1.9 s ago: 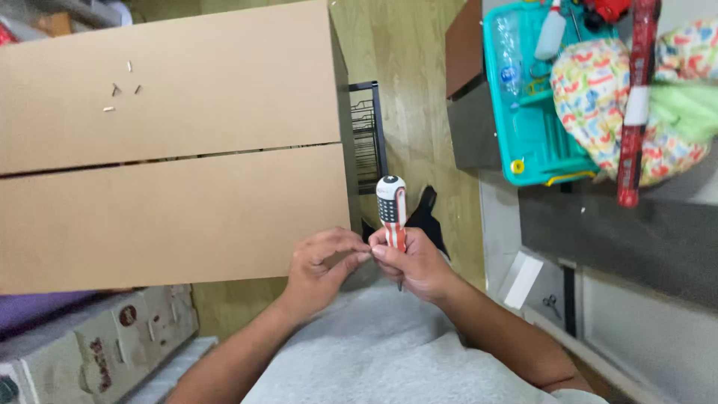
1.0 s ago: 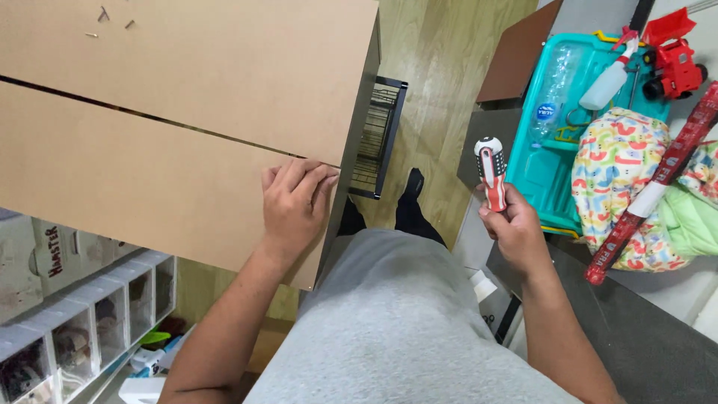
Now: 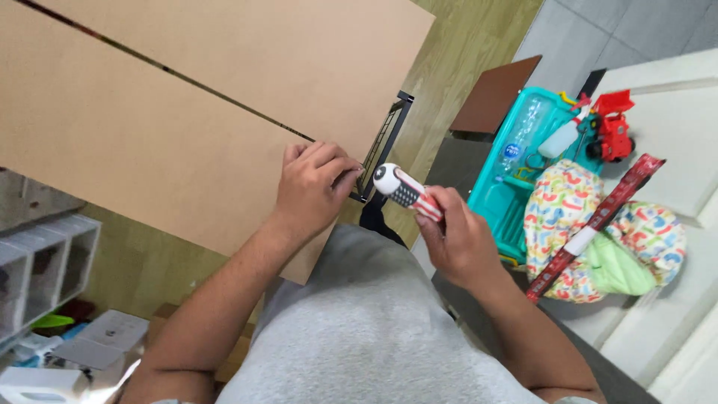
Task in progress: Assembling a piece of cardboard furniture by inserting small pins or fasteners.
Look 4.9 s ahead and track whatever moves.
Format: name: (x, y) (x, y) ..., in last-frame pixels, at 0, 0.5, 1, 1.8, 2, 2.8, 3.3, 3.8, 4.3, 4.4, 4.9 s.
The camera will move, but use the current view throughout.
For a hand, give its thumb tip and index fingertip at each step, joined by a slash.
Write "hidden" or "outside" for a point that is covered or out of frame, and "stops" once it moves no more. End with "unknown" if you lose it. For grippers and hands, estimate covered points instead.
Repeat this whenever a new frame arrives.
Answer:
screwdriver with stars-and-stripes handle: (417, 200) (394, 189) (392, 189) (458, 194) (457, 194) (455, 198) (430, 178) (392, 136) (393, 136) (393, 137) (459, 177)
small metal nail: (362, 169) (353, 167) (351, 166) (357, 166) (359, 165) (364, 160) (364, 161) (365, 162) (365, 163) (364, 166) (332, 192)
left hand: (357, 171)/(353, 170) (352, 179)/(350, 175) (351, 180)/(349, 176) (354, 175)/(352, 170) (354, 171)/(352, 170) (361, 163)/(358, 160) (361, 165)/(353, 157) (361, 164)/(355, 159) (360, 169)/(356, 161) (359, 172)/(356, 164) (325, 191)/(323, 189)
right hand: (415, 217)/(425, 191) (403, 213)/(405, 183) (402, 212)/(404, 182) (453, 212)/(470, 188) (452, 213)/(466, 190) (449, 217)/(464, 194) (407, 197)/(413, 197) (370, 161)/(370, 166) (373, 165)/(371, 166) (376, 168)/(372, 167) (444, 198)/(439, 193)

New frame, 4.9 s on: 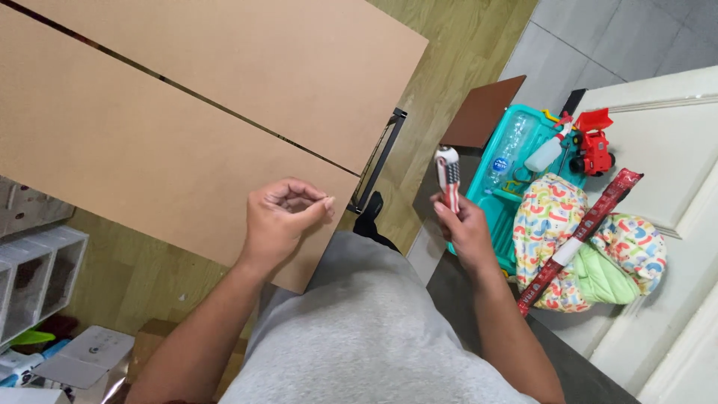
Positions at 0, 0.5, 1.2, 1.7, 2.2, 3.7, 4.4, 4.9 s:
screwdriver with stars-and-stripes handle: (451, 187) (457, 208) (453, 212) (425, 207) (401, 198) (406, 194) (396, 183) (386, 184)
small metal nail: (332, 201) (356, 178) (358, 174) (357, 176) (357, 179) (354, 179) hidden hidden
left hand: (325, 199)/(323, 197) (353, 180)/(349, 178) (351, 179)/(349, 160) (352, 179)/(345, 163) (352, 182)/(346, 161) (349, 182)/(344, 149) (346, 216)/(331, 180) (339, 211)/(332, 176)
right hand: (437, 207)/(432, 203) (449, 227)/(443, 220) (445, 233)/(442, 222) (431, 225)/(432, 204) (408, 217)/(411, 188) (409, 211)/(413, 185) (404, 206)/(408, 179) (393, 205)/(399, 176)

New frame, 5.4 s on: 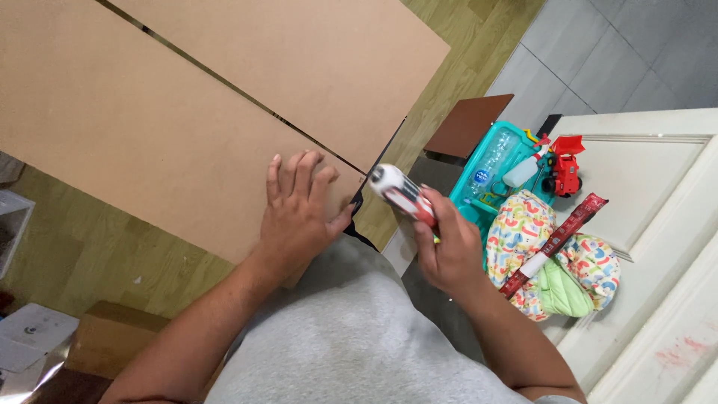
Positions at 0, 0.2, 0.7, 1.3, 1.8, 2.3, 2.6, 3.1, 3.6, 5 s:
screwdriver with stars-and-stripes handle: (409, 200) (385, 195) (400, 200) (383, 196) (388, 191) (418, 210) (407, 201) (386, 189) (390, 196) (484, 199)
left hand: (351, 211)/(334, 171) (349, 210)/(328, 176) (350, 211)/(327, 176) (348, 212)/(324, 178) (348, 211)/(323, 177) (349, 211)/(321, 176) (348, 209)/(321, 178) (348, 211)/(321, 177) (349, 210)/(323, 178) (349, 211)/(358, 179)
right hand: (414, 220)/(423, 191) (397, 218)/(401, 194) (404, 222)/(412, 199) (396, 221)/(402, 199) (397, 214)/(405, 194) (415, 228)/(426, 207) (408, 223)/(413, 203) (399, 213)/(407, 196) (402, 217)/(412, 200) (479, 217)/(490, 203)

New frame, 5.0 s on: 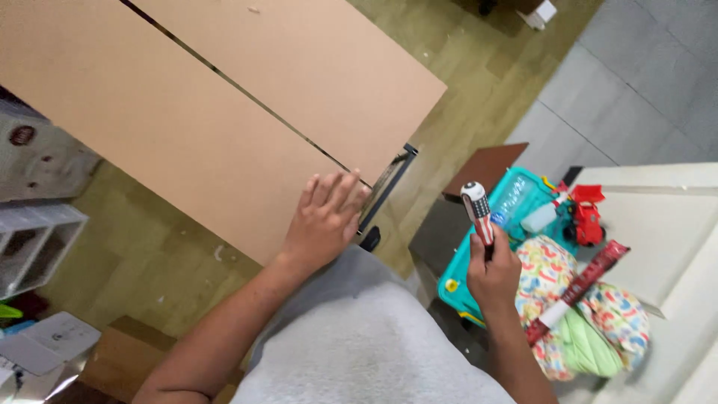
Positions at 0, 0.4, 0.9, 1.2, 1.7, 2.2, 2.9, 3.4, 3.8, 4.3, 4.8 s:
screwdriver with stars-and-stripes handle: (480, 219) (491, 223) (461, 257) (440, 293) (431, 352) (381, 396) (247, 333) (84, 249) (70, 195) (64, 133) (41, 180)
small metal nail: (254, 10) (254, 10) (238, 6) (221, 15) (181, 35) (95, 240) outside outside outside outside outside
left hand: (354, 218)/(363, 189) (228, 75)/(225, 65) (249, 16)/(243, 4) (258, 13)/(256, 6) (204, 35)/(207, 40) (111, 224)/(124, 219) outside outside outside outside outside
right hand: (476, 235)/(487, 223) (485, 239)/(496, 229) (447, 269)/(460, 265) (423, 301)/(436, 300) (413, 359)/(428, 356) outside/(383, 400) (236, 352)/(251, 339) (69, 270)/(90, 256) (54, 216)/(75, 206) (42, 150)/(65, 141) (11, 185)/(38, 184)

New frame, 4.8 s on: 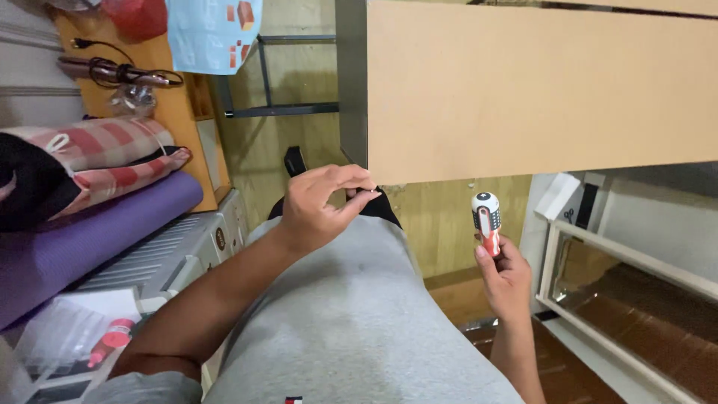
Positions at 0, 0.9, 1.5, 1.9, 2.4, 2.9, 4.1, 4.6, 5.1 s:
screwdriver with stars-and-stripes handle: (489, 230) (435, 157) (400, 132) (395, 129) (405, 141) (411, 149) (418, 156) (430, 143) (421, 138)
small metal nail: (374, 192) hidden hidden hidden hidden hidden hidden hidden (332, 160)
left hand: (373, 191)/(364, 172) (351, 192)/(363, 166) (348, 194)/(361, 161) (347, 194)/(361, 162) (342, 193)/(362, 161) (343, 183)/(345, 157) (345, 133)/(345, 139) (324, 161)/(321, 162) (329, 162)/(328, 154)
right hand: (479, 249)/(481, 235) (400, 165)/(420, 166) (373, 161)/(397, 153) (373, 163)/(395, 148) (373, 174)/(399, 159) (374, 173)/(400, 162) (381, 177)/(407, 176) (389, 165)/(417, 169) (384, 165)/(415, 167)

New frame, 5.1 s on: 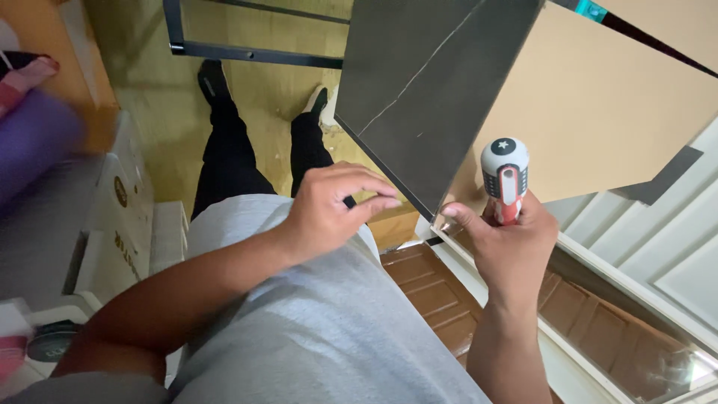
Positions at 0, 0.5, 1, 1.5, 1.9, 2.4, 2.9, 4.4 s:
screwdriver with stars-and-stripes handle: (506, 187) (498, 190) (539, 237) (530, 239) (515, 236) (476, 249) (473, 248) (498, 195)
small metal nail: (398, 201) (444, 228) (478, 234) (479, 229) (485, 243) (496, 253) hidden hidden
left hand: (394, 203)/(393, 193) (429, 233)/(440, 222) (469, 237)/(486, 227) (468, 232)/(484, 225) (472, 239)/(535, 225) (475, 240)/(565, 211) (469, 237)/(563, 211) (474, 245)/(563, 217)
right hand: (448, 204)/(491, 219) (448, 205)/(487, 205) (507, 236)/(518, 258) (501, 239)/(508, 246) (503, 253)/(507, 240) (475, 268)/(496, 251) (470, 261)/(492, 246) (460, 221)/(477, 219)

